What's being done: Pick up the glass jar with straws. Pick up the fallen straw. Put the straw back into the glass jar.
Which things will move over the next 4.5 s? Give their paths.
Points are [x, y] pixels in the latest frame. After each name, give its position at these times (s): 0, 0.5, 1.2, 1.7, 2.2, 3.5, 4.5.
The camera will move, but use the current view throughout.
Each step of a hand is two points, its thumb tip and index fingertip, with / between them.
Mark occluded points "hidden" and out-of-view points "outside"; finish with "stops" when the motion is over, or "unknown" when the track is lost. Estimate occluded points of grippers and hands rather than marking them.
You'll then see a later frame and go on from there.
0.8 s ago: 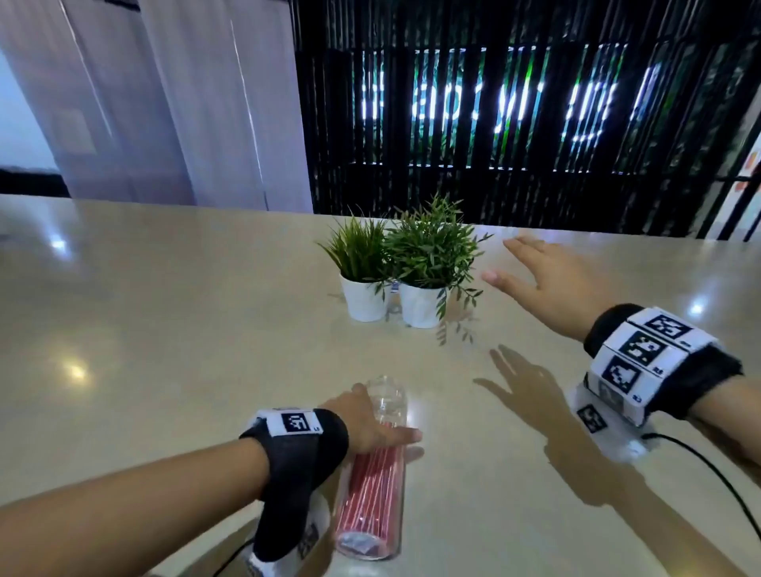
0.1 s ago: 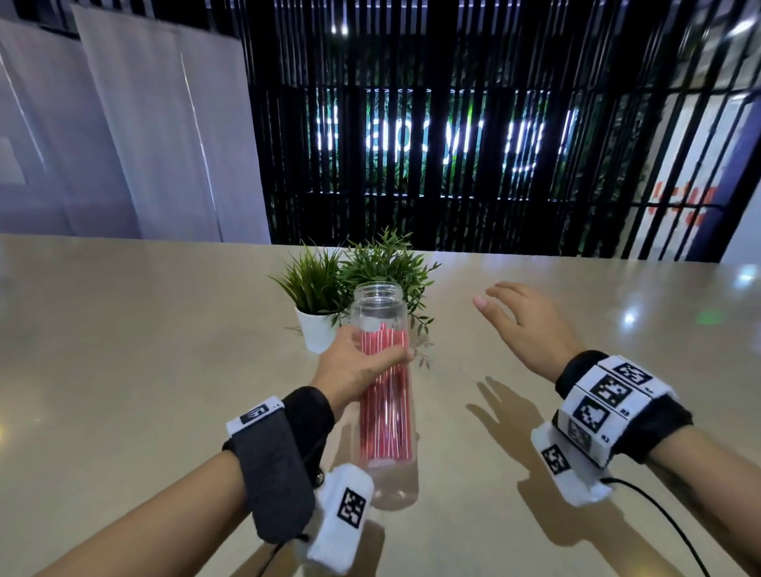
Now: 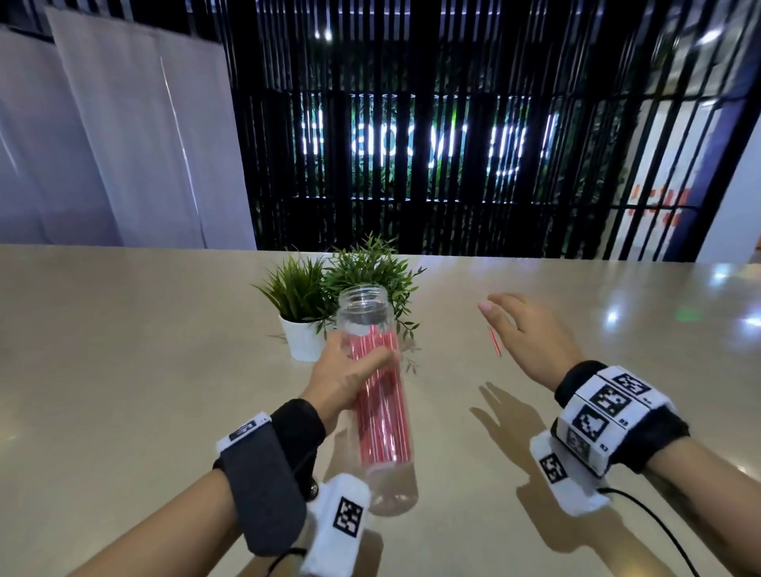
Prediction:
clear glass jar with red straws: [376, 381] [415, 344] [432, 331] [428, 347] [427, 344] [432, 304] [428, 298]
red and white striped straw: [493, 339] [493, 339] [493, 339] [491, 331] [482, 333] [454, 161] hidden
left hand: [404, 355]/[378, 332] [440, 309]/[426, 305] [453, 303]/[438, 298] [448, 321]/[436, 314] [446, 317]/[436, 312] [466, 282]/[442, 261] [460, 275]/[437, 252]
right hand: [483, 303]/[487, 299] [540, 332]/[546, 334] [495, 340]/[506, 337] [497, 350]/[504, 339] [487, 343]/[479, 341] [448, 162]/[455, 169] [475, 222]/[480, 231]

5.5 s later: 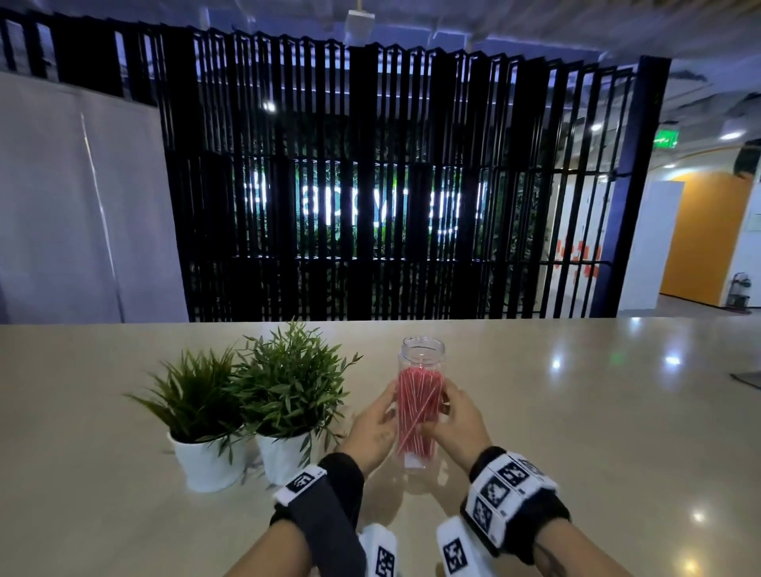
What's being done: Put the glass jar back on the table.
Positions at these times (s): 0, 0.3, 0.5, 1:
clear glass jar with red straws: [419, 402] [411, 412] stops
left hand: [401, 418]/[409, 374] [397, 433]/[395, 386] [393, 441]/[383, 397] [391, 424]/[378, 388]
right hand: [414, 431]/[421, 387] [413, 429]/[418, 394] [413, 438]/[417, 400] [413, 430]/[438, 393]

